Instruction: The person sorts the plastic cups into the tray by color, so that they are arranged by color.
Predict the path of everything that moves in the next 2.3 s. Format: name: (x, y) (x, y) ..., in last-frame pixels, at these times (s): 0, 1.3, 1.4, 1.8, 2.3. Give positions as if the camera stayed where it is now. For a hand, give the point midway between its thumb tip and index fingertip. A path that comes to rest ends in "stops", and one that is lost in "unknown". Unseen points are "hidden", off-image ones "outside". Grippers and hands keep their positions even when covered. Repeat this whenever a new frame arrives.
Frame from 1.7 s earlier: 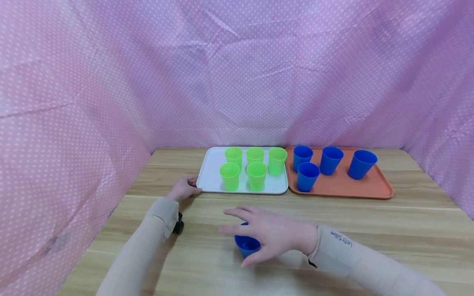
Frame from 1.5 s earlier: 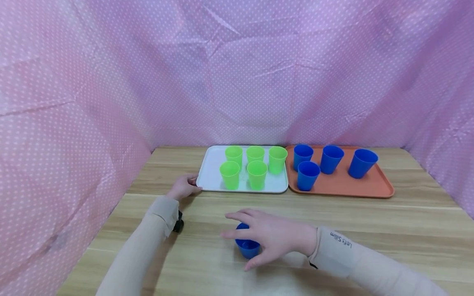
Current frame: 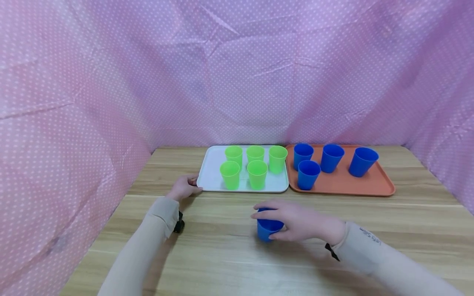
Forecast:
blue plastic cup: (269, 225) (343, 177) (344, 177) (341, 176) (338, 178)
right hand: (259, 230) (340, 173) (341, 172) (338, 170) (333, 172)

